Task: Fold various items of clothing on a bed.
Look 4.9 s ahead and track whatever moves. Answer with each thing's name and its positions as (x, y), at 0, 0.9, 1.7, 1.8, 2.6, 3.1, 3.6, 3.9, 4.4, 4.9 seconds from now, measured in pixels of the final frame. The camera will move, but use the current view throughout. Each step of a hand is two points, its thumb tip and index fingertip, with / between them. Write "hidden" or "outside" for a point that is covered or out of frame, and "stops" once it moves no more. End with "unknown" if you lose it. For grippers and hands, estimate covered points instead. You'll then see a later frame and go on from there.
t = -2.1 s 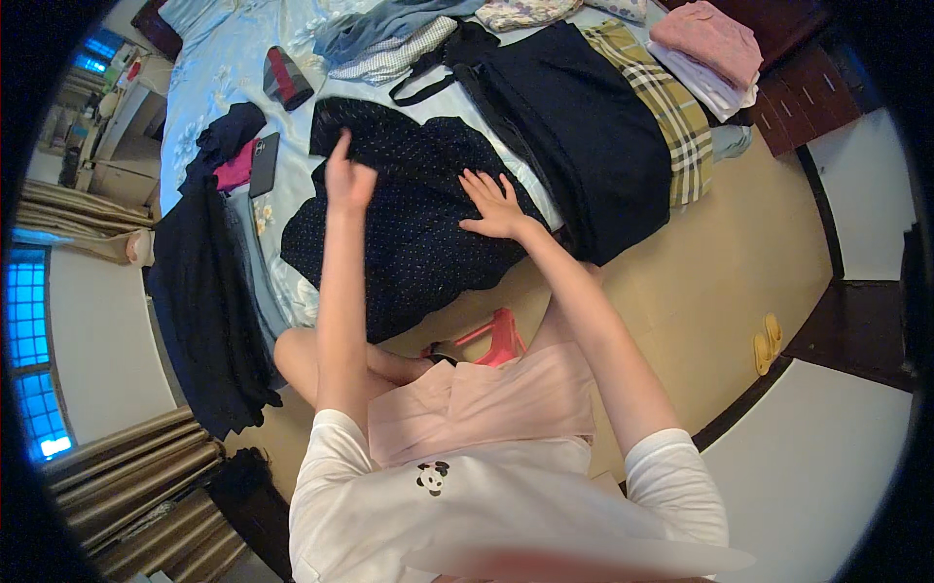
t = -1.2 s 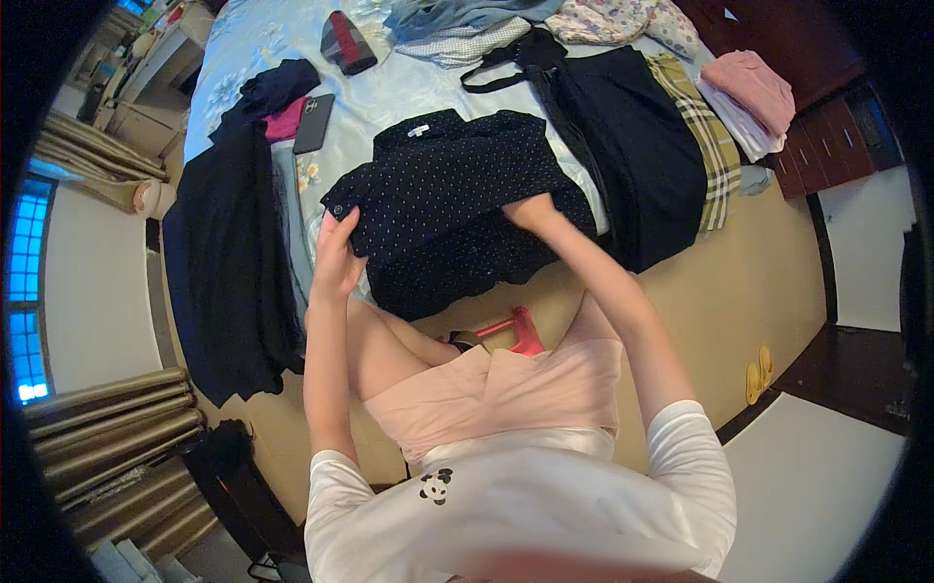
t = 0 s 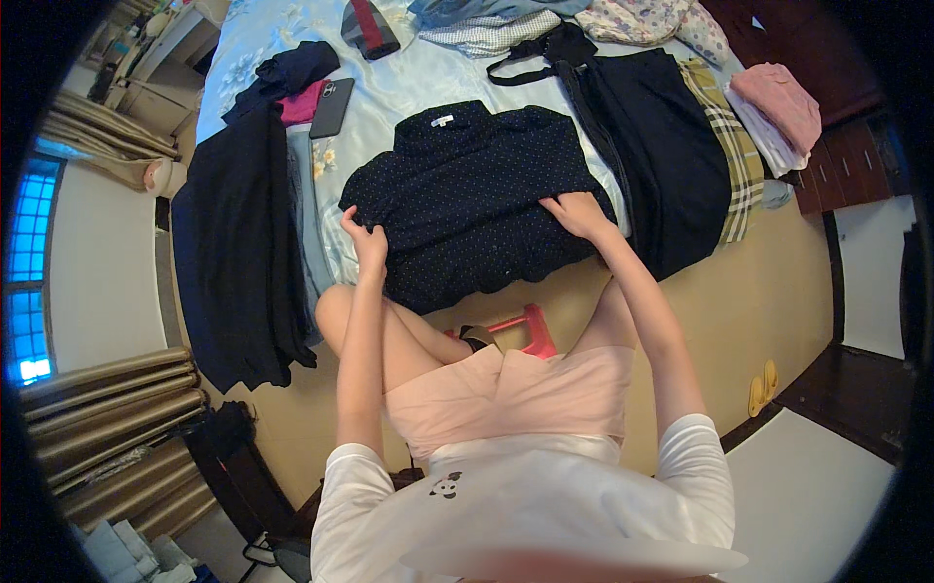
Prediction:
dark navy polka-dot shirt: (474, 201) (480, 197) (479, 211) (484, 214) (491, 214) (486, 214) (483, 215) (488, 214) (491, 218) (486, 182)
left hand: (379, 227)/(357, 203) (388, 204)/(371, 191) (425, 195)/(425, 183) (432, 215)/(438, 198) (364, 208)/(375, 192) (367, 211)/(374, 183) (425, 211)/(429, 199) (398, 192)/(391, 172) (398, 212)/(391, 201) (364, 135)/(358, 126)
right hand: (544, 205)/(561, 211) (542, 134)/(548, 113) (526, 164)/(516, 150) (532, 174)/(521, 165) (582, 129)/(580, 125) (564, 138)/(557, 131) (542, 182)/(536, 173) (543, 132)/(538, 125) (581, 152)/(572, 136) (583, 77)/(574, 70)

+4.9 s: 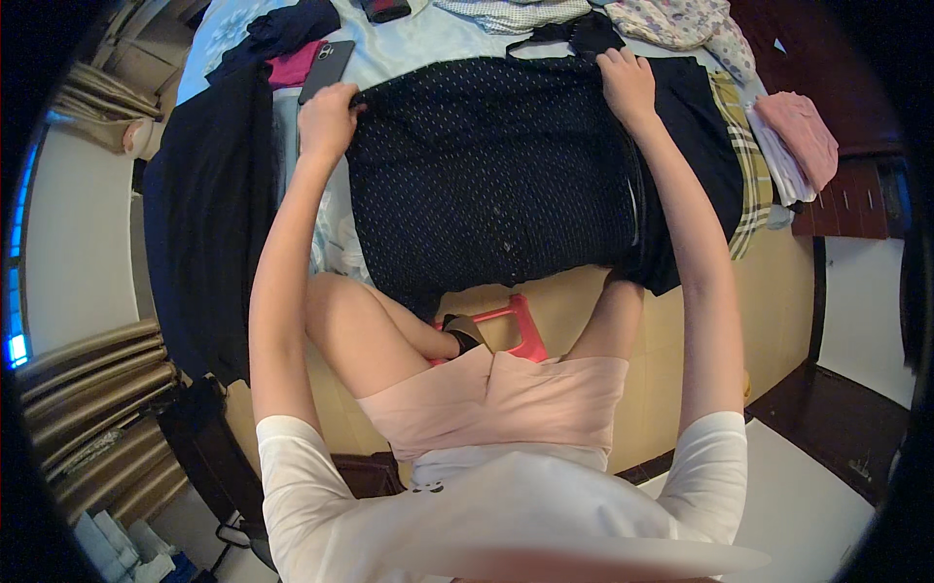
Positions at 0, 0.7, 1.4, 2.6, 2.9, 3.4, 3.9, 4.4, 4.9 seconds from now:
dark navy polka-dot shirt: (492, 172) (502, 214) (493, 212) (491, 198) (496, 195) (487, 189) (488, 177) (488, 207) (476, 207)
left hand: (360, 107)/(355, 96) (403, 238)/(409, 226) (374, 194)/(366, 166) (359, 225)/(374, 209) (474, 167)/(481, 129) (374, 169)/(359, 140) (381, 162)/(378, 128) (372, 242)/(380, 227) (367, 225)/(338, 211)
right hand: (610, 73)/(602, 64) (612, 187)/(608, 178) (587, 144)/(581, 130) (609, 194)/(604, 181) (537, 161)/(537, 134) (570, 145)/(573, 114) (587, 142)/(586, 124) (611, 222)/(605, 212) (602, 203)/(635, 173)

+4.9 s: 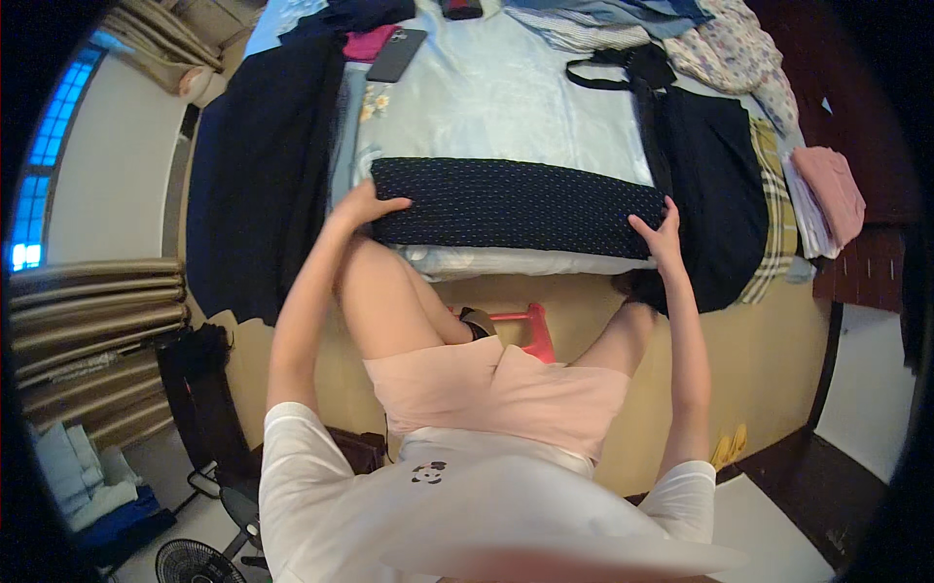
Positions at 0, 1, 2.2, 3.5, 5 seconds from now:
dark navy polka-dot shirt: (514, 204) (508, 197) (521, 201) (166, 224) (218, 210)
left hand: (408, 202)/(383, 185) (391, 163)/(376, 158) (406, 167)/(400, 172) (149, 314)/(152, 307) (228, 138)/(210, 137)
right hand: (632, 222)/(668, 199) (639, 215)/(648, 209) (647, 201)/(652, 199) (173, 57)/(174, 40) (480, 137)/(479, 120)

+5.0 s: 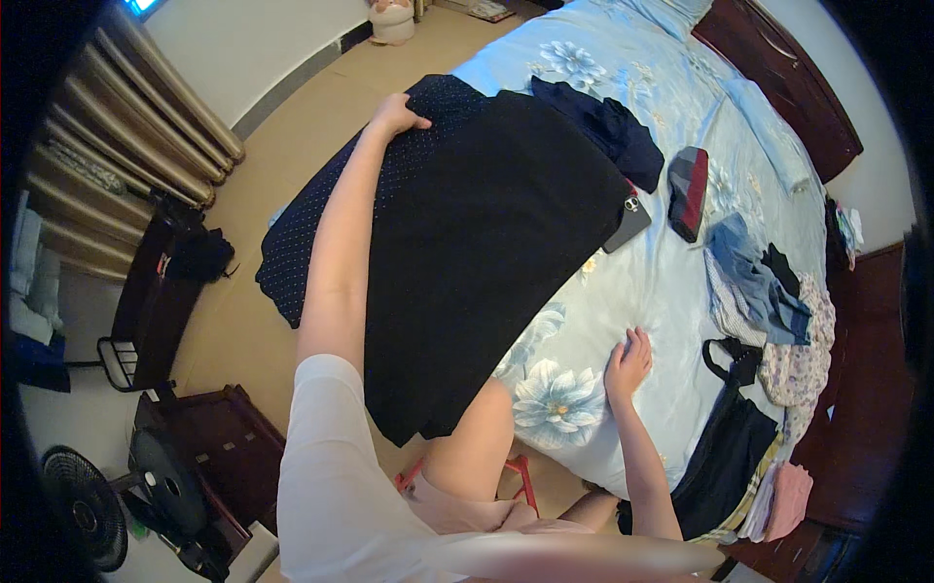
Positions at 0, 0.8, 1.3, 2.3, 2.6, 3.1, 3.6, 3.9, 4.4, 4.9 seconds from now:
black bra: (740, 361) (740, 361) (740, 361) (680, 425) (622, 451) (639, 479) (682, 495) (613, 434) (582, 447) (609, 482)
white checked garment: (728, 303) (728, 303) (728, 303) (737, 392) (724, 492) (719, 552) stops
left hand: (433, 129)/(411, 101) (528, 176)/(541, 141) (602, 352)/(613, 334) (612, 380)/(612, 368) (608, 400)/(606, 385) (607, 537)/(620, 524) (614, 466)/(656, 455) (547, 364)/(552, 351) (551, 391)/(552, 368) (584, 513)/(619, 494)
right hand: (623, 349)/(633, 335) (624, 348)/(635, 337) (670, 350)/(693, 346) (559, 461)/(559, 462) (476, 515)/(481, 519) (577, 478)/(578, 468) (667, 565)/(690, 542) (637, 494)/(657, 483) (627, 493)/(628, 481) (612, 484)/(608, 473)

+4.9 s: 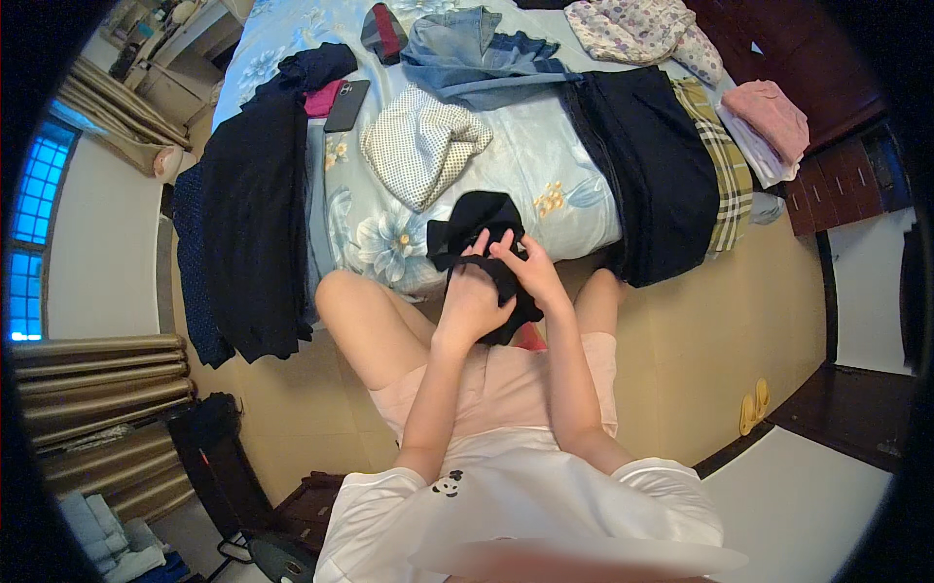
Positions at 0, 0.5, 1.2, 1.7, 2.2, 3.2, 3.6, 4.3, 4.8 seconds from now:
black bra: (482, 248) (505, 256) (425, 253) (446, 280) (445, 287) (474, 270) (471, 270) (514, 288) (522, 304)
left hand: (512, 295)/(511, 248) (482, 319)/(476, 300) (474, 260)/(473, 251) (431, 259)/(417, 249) (420, 248)/(423, 231) (476, 327)/(448, 279) (474, 280)/(472, 265) (179, 346)/(176, 333) (374, 231)/(388, 221)
right hand: (497, 248)/(500, 246) (539, 227)/(536, 244) (488, 270)/(479, 246) (471, 279)/(479, 282) (457, 293)/(470, 296) (493, 270)/(476, 264) (482, 277)/(462, 261) (781, 248)/(796, 239) (657, 220)/(657, 200)

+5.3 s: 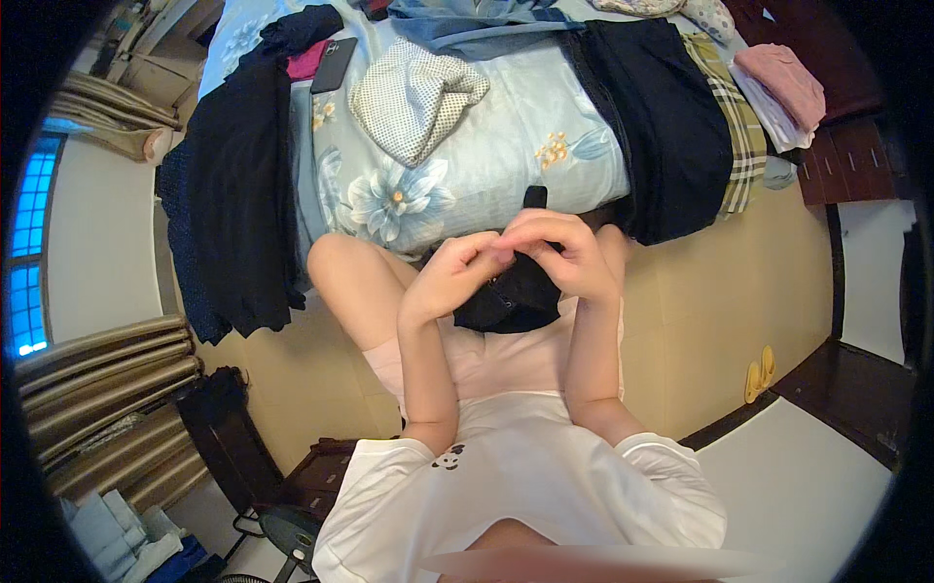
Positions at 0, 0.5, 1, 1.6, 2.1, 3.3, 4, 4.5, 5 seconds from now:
black bra: (508, 291) (498, 275) (502, 287) (502, 282) (504, 282) (498, 288) stops
left hand: (502, 253)/(503, 257) (497, 255)/(491, 239) (481, 230)/(483, 219) (481, 273)/(471, 260) (485, 248)/(491, 254) (471, 254)/(470, 259) (486, 248)/(482, 263) (487, 250)/(484, 263) (487, 244)/(485, 253)
right hand: (522, 248)/(502, 242) (523, 211)/(519, 197) (493, 277)/(488, 268) (505, 265)/(501, 263) (506, 259)/(503, 259) (510, 281)/(508, 253) (513, 263)/(488, 236) (498, 266)/(483, 232) (512, 287)/(502, 269)

